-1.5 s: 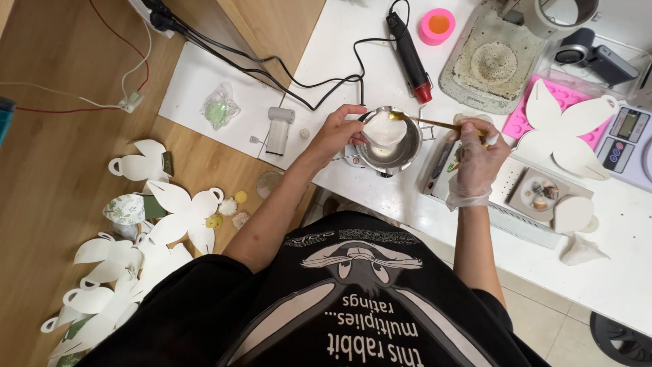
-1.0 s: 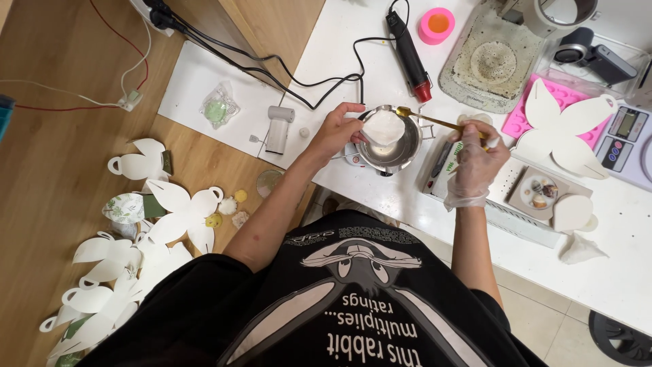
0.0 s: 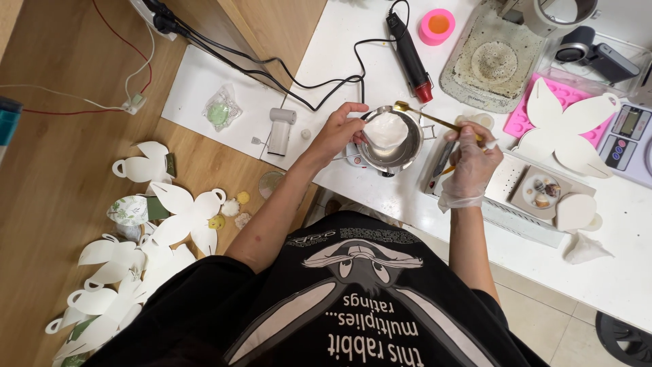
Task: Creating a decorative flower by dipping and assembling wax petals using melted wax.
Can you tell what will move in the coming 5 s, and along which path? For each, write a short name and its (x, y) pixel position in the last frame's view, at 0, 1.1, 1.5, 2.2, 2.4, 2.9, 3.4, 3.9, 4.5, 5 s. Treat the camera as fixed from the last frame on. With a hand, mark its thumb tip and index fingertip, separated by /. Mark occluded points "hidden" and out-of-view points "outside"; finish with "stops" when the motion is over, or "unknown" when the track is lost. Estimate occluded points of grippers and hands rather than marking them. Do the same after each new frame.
white silicone petal mold, lower half: (386, 133) (376, 119) (374, 129) (396, 127) (399, 123) (390, 135) (402, 134) (396, 131) (403, 130) (414, 134)
white silicone petal mold, upper half: (576, 212) (566, 213) (563, 213) (519, 162) (416, 125) (386, 129) (394, 127) (392, 126) (404, 125) (417, 131)
gold long-handled spoon: (430, 117) (404, 156) stops
yellow-handled sculpting tool: (466, 159) hidden hidden hidden hidden (419, 125) (428, 136) (424, 135) (436, 133) (445, 136)
left hand: (361, 123)/(368, 111) (363, 136)/(373, 104) (359, 134)/(371, 115) (383, 134)/(392, 115) (391, 131)/(399, 116) (386, 137)/(387, 117) (398, 143)/(393, 124) (393, 137)/(392, 121) (398, 136)/(398, 119) (410, 131)/(409, 121)
right hand: (468, 125)/(460, 124) (525, 188)/(555, 181) (521, 228)/(573, 206) (475, 171)/(538, 125) (400, 150)/(442, 100) (385, 157)/(409, 107) (400, 136)/(400, 117) (398, 122)/(405, 119) (402, 124)/(410, 118) (418, 118)/(422, 118)

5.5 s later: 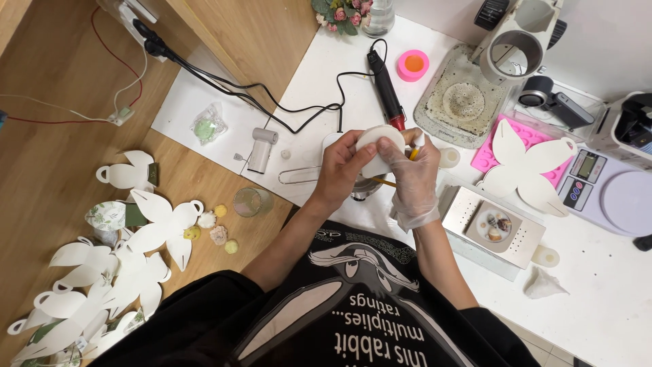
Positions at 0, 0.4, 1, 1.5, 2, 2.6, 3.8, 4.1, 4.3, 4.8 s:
white silicone petal mold, lower half: (379, 153) (381, 148) (378, 142) (377, 137) (377, 138) (388, 150) (367, 131) (369, 146) (367, 153) (368, 171)
white silicone petal mold, upper half: (380, 149) (382, 144) (379, 138) (378, 133) (378, 134) (389, 146) (360, 129) (361, 144) (360, 151) (362, 168)
yellow-handled sculpting tool: (411, 158) (402, 164) (397, 170) (394, 173) (391, 174) (414, 148) (453, 157) (430, 174) (421, 185) (420, 194)
left hand: (372, 147)/(377, 141) (372, 142)/(379, 134) (370, 136)/(375, 128) (368, 131)/(374, 126) (369, 132)/(375, 126) (384, 143)/(387, 137) (348, 123)/(369, 118) (350, 139)/(368, 135) (348, 146)/(369, 145) (353, 161)/(372, 165)
right hand: (383, 140)/(393, 145) (385, 138)/(379, 139) (383, 140)/(379, 137) (375, 148)/(375, 137) (371, 155)/(372, 141) (394, 131)/(394, 135) (488, 146)/(464, 153) (434, 175)/(429, 167) (417, 186)/(418, 177) (415, 193)/(417, 187)

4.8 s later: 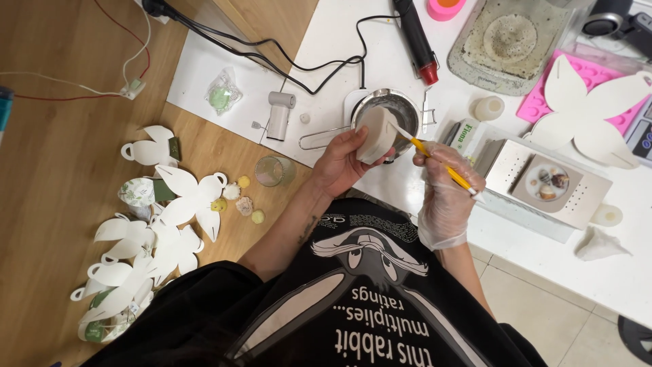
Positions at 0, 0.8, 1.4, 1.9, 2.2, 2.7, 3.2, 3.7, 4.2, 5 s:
white silicone petal mold, lower half: (380, 137) (401, 140) (403, 130) (399, 126) (375, 116) (334, 107) (299, 113) (290, 111) (279, 113) (227, 148)
white silicone petal mold, upper half: (373, 135) (395, 144) (397, 132) (395, 131) (372, 114) (333, 105) (299, 111) (290, 109) (276, 112) (226, 146)
yellow-handled sculpting tool: (438, 162) (458, 166) (434, 179) (439, 163) (434, 150) (363, 190) (356, 178) (351, 167) (347, 158) hidden
left hand: (362, 127)/(385, 130) (393, 139)/(404, 130) (397, 137)/(396, 119) (389, 137)/(390, 118) (373, 113)/(371, 104) (328, 100)/(336, 95) (290, 109)/(297, 100) (281, 107)/(289, 99) (266, 109)/(275, 100) (211, 149)/(220, 137)
right hand: (432, 161)/(434, 154) (459, 170)/(461, 162) (423, 167)/(425, 161) (430, 156)/(430, 146) (428, 142)/(425, 139) (366, 192)/(352, 174) (351, 158)/(354, 159) (348, 163)/(348, 159) (356, 164)/(355, 163) (306, 119)/(308, 116)

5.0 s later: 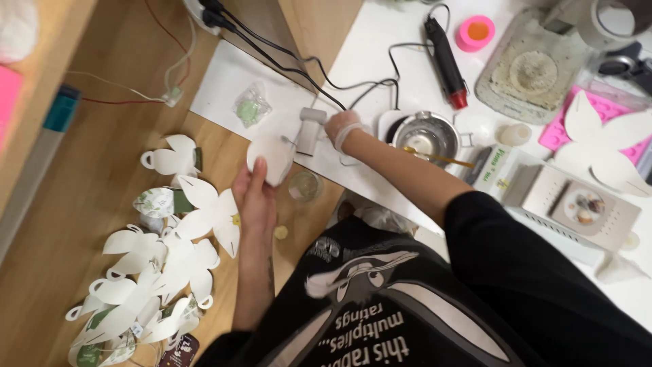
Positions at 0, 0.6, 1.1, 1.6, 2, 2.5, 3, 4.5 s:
white silicone petal mold, lower half: (271, 161) (262, 170) (346, 146) (451, 154) (451, 155) (431, 160) (440, 160) (471, 178)
white silicone petal mold, upper half: (270, 159) (260, 168) (345, 143) (453, 152) (452, 152) (431, 155) (441, 156) (475, 176)
yellow-handled sculpting tool: hidden hidden (479, 126) (641, 265) (635, 202) (476, 155) (482, 153) (491, 188)
left hand: (258, 161)/(264, 149) (249, 168)/(257, 156) (337, 139)/(347, 130) (450, 145)/(459, 140) (447, 148)/(453, 136) (423, 153)/(425, 137) (435, 158)/(432, 117) (469, 176)/(472, 149)
right hand: (337, 136)/(338, 133) (331, 138)/(331, 134) (456, 137)/(474, 113) (622, 260)/(629, 259) (591, 194)/(598, 174) (439, 151)/(438, 149) (444, 147)/(447, 145) (452, 202)/(512, 148)

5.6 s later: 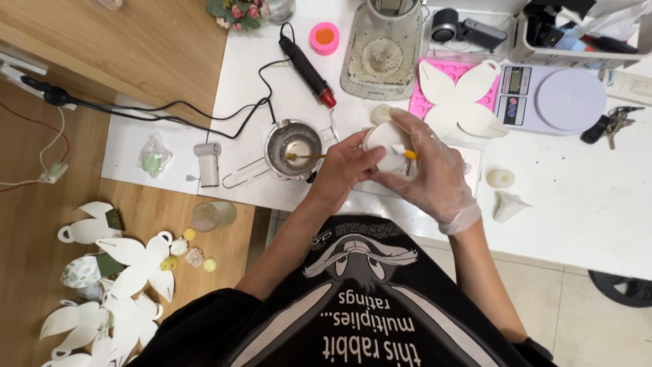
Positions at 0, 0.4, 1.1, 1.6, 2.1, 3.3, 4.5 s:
white silicone petal mold, lower half: (386, 149) (360, 150) (350, 159) (362, 159) (361, 157) (364, 158) (366, 157)
white silicone petal mold, upper half: (388, 146) (364, 147) (356, 156) (371, 156) (440, 161) (371, 155) (371, 154)
yellow-handled sculpting tool: (411, 155) (410, 165) (362, 182) (387, 182) (425, 198) (385, 187) (380, 175)
left hand: (378, 151)/(383, 132) (359, 160)/(352, 121) (348, 168)/(344, 120) (349, 156)/(360, 136) (317, 131)/(360, 127) (363, 166)/(364, 130) (365, 161)/(363, 131)
right hand: (374, 177)/(395, 110) (357, 183)/(401, 115) (330, 191)/(373, 135) (345, 180)/(387, 134) (475, 175)/(433, 148) (341, 186)/(392, 130) (342, 184)/(396, 128)

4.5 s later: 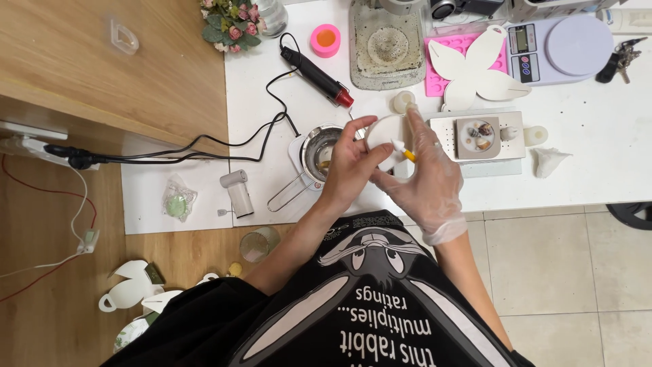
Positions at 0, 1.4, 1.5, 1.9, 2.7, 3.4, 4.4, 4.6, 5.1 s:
white silicone petal mold, lower half: (388, 142) (395, 133) (395, 132) (383, 132) (358, 121) (369, 136) (376, 139) stops
white silicone petal mold, upper half: (390, 139) (492, 142) (500, 145) (567, 159) (488, 180) (488, 180) hidden hidden hidden
yellow-handled sculpting tool: (410, 155) (474, 181) (481, 181) (542, 191) (574, 216) (515, 113) (507, 122) (506, 121) (500, 119)
left hand: (387, 147)/(375, 119) (360, 124)/(382, 113) (359, 125)/(380, 112) (350, 122)/(372, 112) (328, 119)/(346, 105) (366, 135)/(369, 114) (373, 136)/(377, 114) (374, 137)/(377, 115) (353, 118)/(380, 114)
right hand: (372, 173)/(416, 105) (529, 149)/(479, 124) (540, 150)/(485, 126) (594, 166)/(551, 142) (602, 198)/(580, 187) (511, 102)/(500, 118) (483, 114)/(474, 123) (481, 120)/(473, 126) (465, 116)/(466, 121)

